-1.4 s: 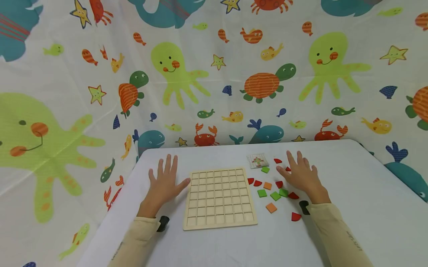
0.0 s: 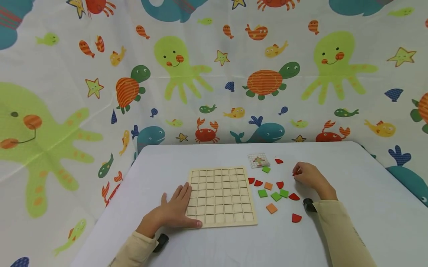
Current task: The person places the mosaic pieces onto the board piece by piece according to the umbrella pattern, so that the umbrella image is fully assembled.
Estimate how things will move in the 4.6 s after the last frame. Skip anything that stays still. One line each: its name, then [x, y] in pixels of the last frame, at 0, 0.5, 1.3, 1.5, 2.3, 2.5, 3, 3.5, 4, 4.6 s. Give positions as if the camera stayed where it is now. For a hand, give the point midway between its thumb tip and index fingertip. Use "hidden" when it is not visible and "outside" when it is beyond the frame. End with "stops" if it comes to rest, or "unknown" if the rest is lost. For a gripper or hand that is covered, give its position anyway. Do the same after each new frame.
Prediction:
red triangle mosaic piece: [293, 173] [296, 176] [283, 163] [267, 159] [223, 159] [221, 162] [222, 173] [221, 181] stops
right hand: [292, 177] [296, 178] [277, 166] [261, 158] [219, 156] [217, 161] [218, 174] [217, 180] stops

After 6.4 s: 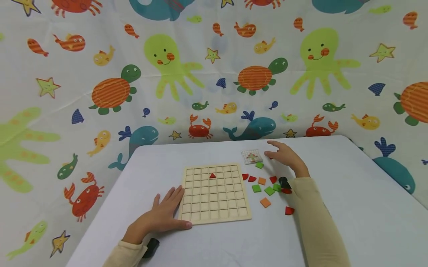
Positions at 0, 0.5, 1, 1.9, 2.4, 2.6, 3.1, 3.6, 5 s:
red quarter-circle mosaic piece: hidden [271, 155] [273, 158] [264, 150] [240, 153] [232, 157] [212, 171] [205, 181] [205, 181]
right hand: [264, 148] [267, 156] [271, 161] [261, 149] [235, 153] [228, 155] [208, 170] [201, 180] [202, 176]

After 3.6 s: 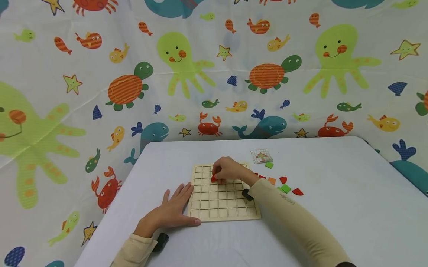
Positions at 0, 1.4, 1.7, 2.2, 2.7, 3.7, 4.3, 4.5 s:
green square mosaic piece: [270, 165] [270, 165] [270, 165] [270, 165] [270, 165] [268, 163] [254, 160] [251, 159]
right hand: [210, 178] [212, 173] [220, 164] [245, 150] [263, 154] [266, 164] [253, 158] [249, 157]

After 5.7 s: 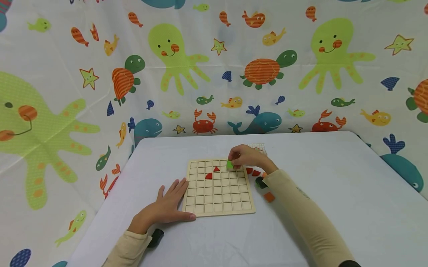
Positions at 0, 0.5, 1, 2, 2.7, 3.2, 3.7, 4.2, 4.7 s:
green square mosaic piece: [229, 165] [224, 169] [219, 173] stops
right hand: [227, 163] [220, 167] [215, 171] [213, 174] [215, 171] [231, 164] [244, 167] [245, 173] [244, 167]

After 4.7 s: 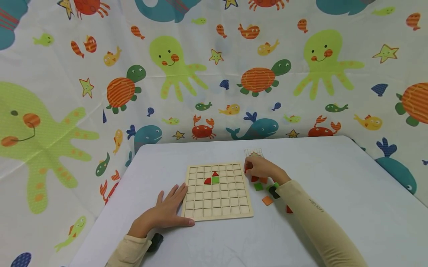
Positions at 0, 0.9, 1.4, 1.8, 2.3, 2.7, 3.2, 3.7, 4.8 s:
red quarter-circle mosaic piece: [246, 171] [237, 162] [234, 165] [233, 171] [224, 175] [222, 176] stops
right hand: [242, 172] [234, 160] [230, 161] [226, 168] [220, 177] [217, 177] [217, 180] [216, 179] [219, 176]

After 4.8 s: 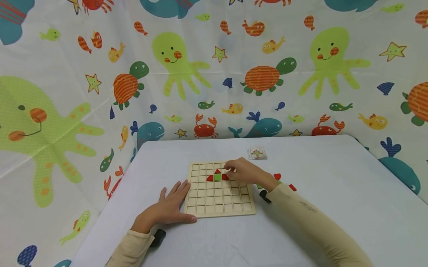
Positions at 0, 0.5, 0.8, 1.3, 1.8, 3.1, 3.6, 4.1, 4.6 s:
red quarter-circle mosaic piece: [278, 177] [278, 177] [278, 177] [278, 177] [276, 174] [265, 170] [247, 168] [230, 168] [214, 171]
right hand: [221, 173] [243, 169] [257, 170] [276, 178] [273, 177] [259, 169] [242, 166] [225, 168] [211, 171]

